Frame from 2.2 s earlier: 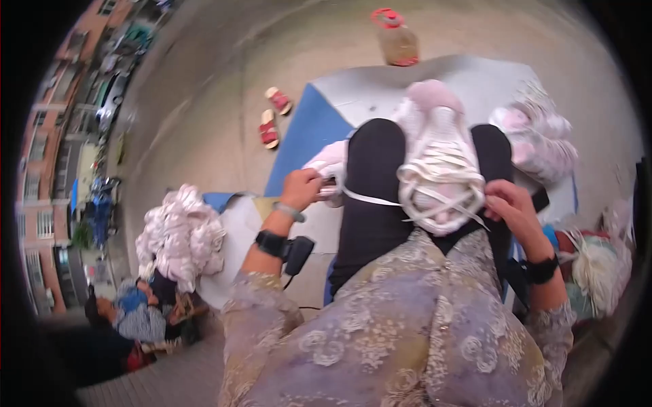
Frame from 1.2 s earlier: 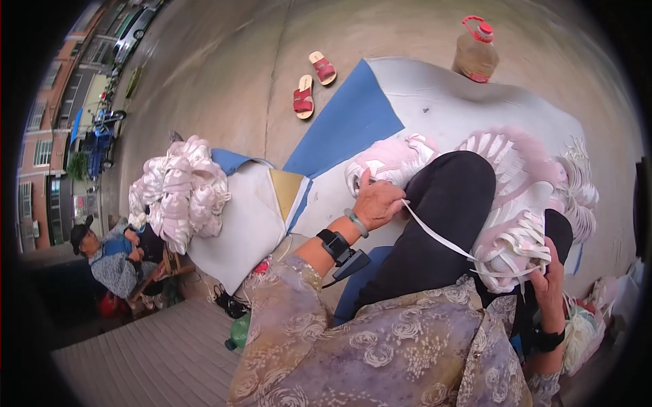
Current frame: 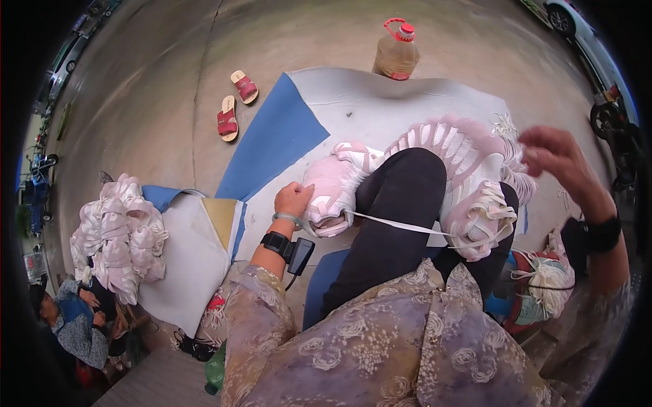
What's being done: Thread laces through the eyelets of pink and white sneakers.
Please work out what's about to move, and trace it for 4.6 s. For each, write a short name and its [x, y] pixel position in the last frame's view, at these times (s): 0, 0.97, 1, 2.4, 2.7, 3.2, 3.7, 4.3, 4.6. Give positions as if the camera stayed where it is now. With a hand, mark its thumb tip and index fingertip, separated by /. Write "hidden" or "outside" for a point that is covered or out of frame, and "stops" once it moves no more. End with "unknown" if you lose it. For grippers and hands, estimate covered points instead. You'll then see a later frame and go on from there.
stack of nested pink and white shoe uppers: [334, 188] [307, 174] [306, 174] [300, 64] [568, 50] hidden [615, 284] [600, 270] [621, 280]
left hand: [312, 188]/[304, 193] [323, 207]/[314, 208] [323, 206]/[313, 206] [316, 178]/[277, 129] [329, 231]/[243, 121] [352, 276]/[320, 193] [455, 139]/[420, 103] [435, 135]/[407, 116] [441, 147]/[410, 124]
right hand: [530, 153]/[522, 150] [361, 146]/[366, 148] [361, 146]/[366, 148] [380, 109]/[364, 109] [462, 119]/[424, 92] [486, 220]/[463, 192] [491, 223]/[466, 191] [486, 166]/[474, 149] [445, 187]/[435, 179]

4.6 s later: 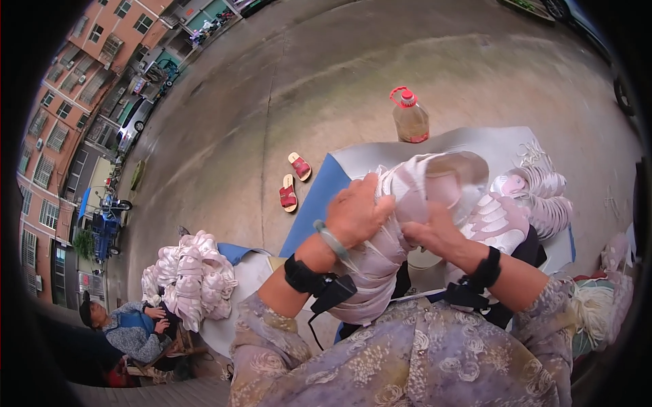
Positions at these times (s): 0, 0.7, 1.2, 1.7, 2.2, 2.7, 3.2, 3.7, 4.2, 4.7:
stack of nested pink and white shoe uppers: [385, 239] [370, 245] [326, 158] [269, 107] [296, 163] [321, 209] [339, 237] [332, 227] [342, 237] [342, 237]
stack of laced pink and white shoe uppers: [494, 226] [494, 226] [494, 226] [413, 127] [376, 192] [395, 206] stops
left hand: [388, 197]/[373, 185] [327, 295]/[343, 301] [317, 243]/[337, 220] [267, 187]/[302, 134] [275, 235]/[291, 210] [302, 245]/[320, 240] [323, 251]/[334, 254] [337, 216]/[341, 210] [345, 226]/[348, 229] [341, 231]/[340, 235]
right hand: [406, 227]/[403, 222] [428, 235]/[417, 226] [438, 118]/[417, 112] outside [340, 108]/[328, 119] [346, 213]/[340, 206] [342, 247]/[357, 235] [347, 240]/[358, 231] [360, 260]/[360, 244] [358, 233]/[361, 222]

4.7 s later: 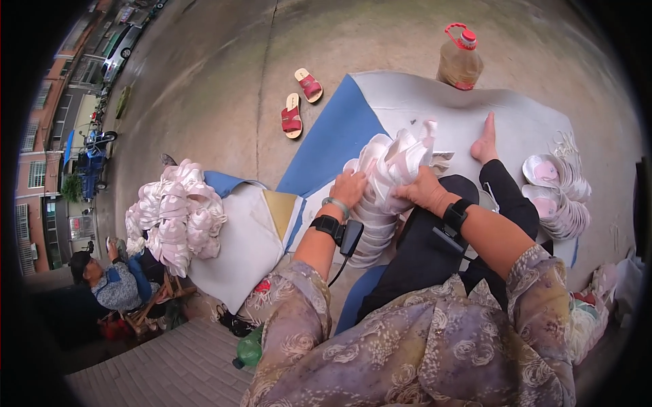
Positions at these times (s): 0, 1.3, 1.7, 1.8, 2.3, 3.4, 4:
stack of nested pink and white shoe uppers: [379, 198] [400, 191] [433, 197] stops
pink and white sneaker upper: [411, 158] [438, 152] [463, 153] [478, 168] [483, 223] [492, 218] [464, 222]
left hand: [365, 178]/[361, 180] [390, 185]/[398, 166] [415, 193]/[405, 197] [430, 200]/[420, 204] [431, 245]/[415, 244] [442, 235]/[436, 233] [478, 174]/[466, 173]
right hand: [394, 191]/[396, 175] [423, 170]/[417, 150] [486, 153]/[463, 128] [510, 179]/[486, 145] [495, 260]/[481, 225] [502, 250]/[492, 228] [460, 266]/[451, 257]

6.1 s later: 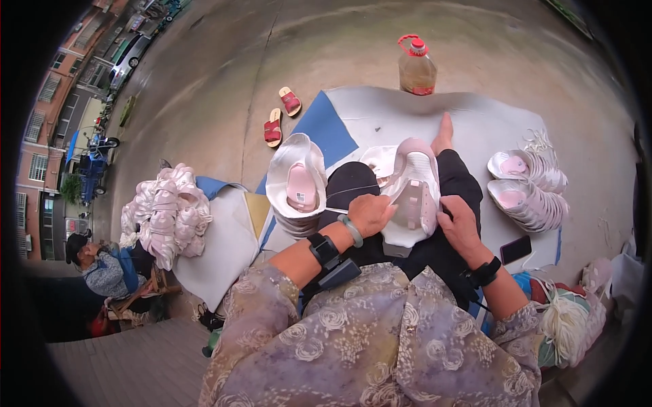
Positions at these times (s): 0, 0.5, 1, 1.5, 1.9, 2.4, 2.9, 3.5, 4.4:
white shoelace: hidden hidden hidden hidden hidden [551, 294] [489, 249] [444, 226] [444, 212]
left hand: [394, 206]/[382, 210] [406, 201]/[396, 199] [409, 201]/[402, 199] [389, 199]/[383, 196] [377, 182]/[374, 185] [390, 185]/[392, 184] [415, 219]/[423, 225] [397, 210]/[396, 214] [398, 218]/[397, 217]
right hand: [441, 213]/[447, 197] [423, 225]/[439, 220] [423, 225]/[431, 220] [512, 250]/[514, 246] [547, 320]/[550, 321] [536, 292]/[536, 293] [431, 229]/[431, 230] [461, 215]/[465, 206] [488, 209]/[487, 217]

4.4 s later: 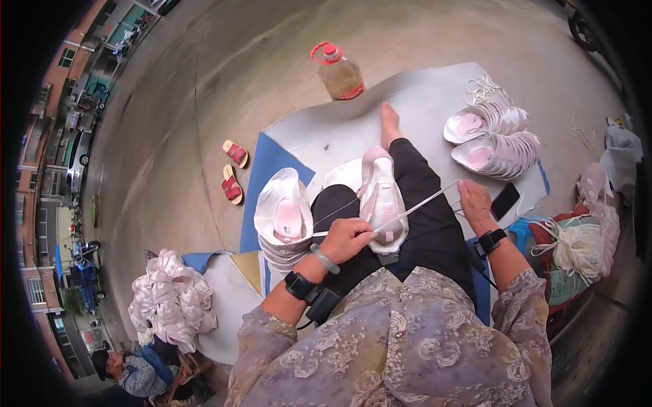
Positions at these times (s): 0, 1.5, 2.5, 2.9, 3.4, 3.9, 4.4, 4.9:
white shoelace: [416, 208] [438, 187] [434, 185] [432, 187] [430, 186] [425, 184] [377, 191] [377, 190]
left hand: [374, 235]/[372, 233] [384, 189]/[378, 184] [380, 208]/[369, 199] [367, 224]/[363, 218] [367, 223]/[363, 224] [374, 199]/[366, 190] [373, 195]/[368, 188] [358, 193]/[358, 194]
right hand: [459, 184]/[460, 191] [400, 187]/[399, 185] [392, 186]/[395, 182] [392, 189]/[394, 186] [387, 188]/[389, 187] [384, 185]/[385, 183] [381, 188]/[382, 186] [389, 192]/[385, 182]

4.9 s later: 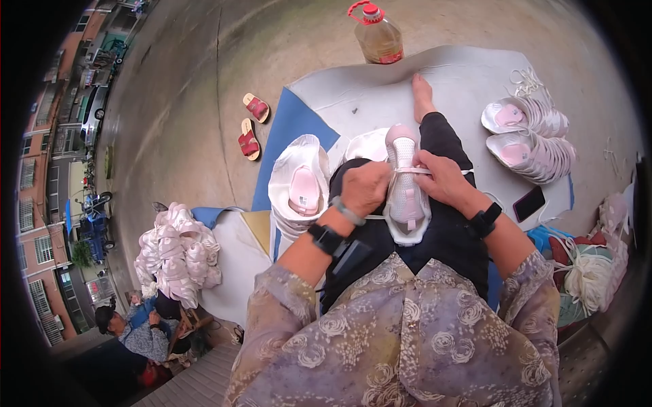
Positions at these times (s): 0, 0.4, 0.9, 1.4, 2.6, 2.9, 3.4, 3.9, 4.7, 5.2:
white shoelace: [410, 171] [396, 172] [407, 170] [403, 177] [413, 169] [410, 169] [415, 164] [413, 164] [407, 172] [403, 166]
left hand: [388, 172]/[387, 172] [263, 212]/[260, 214] [360, 173]/[364, 171] [198, 189]/[199, 184] [221, 235]/[222, 243] [387, 220]/[382, 219] [406, 194]/[409, 189] [405, 196]/[407, 191] [388, 175]/[390, 182] [392, 168]/[388, 177]
right hand: [421, 175]/[419, 164] [432, 179]/[427, 164] [459, 185]/[462, 180] [597, 208]/[597, 201] [558, 191]/[556, 202] [445, 189]/[449, 200] [431, 164]/[430, 169] [425, 166]/[426, 170] [418, 191]/[416, 183] [413, 196]/[407, 172]

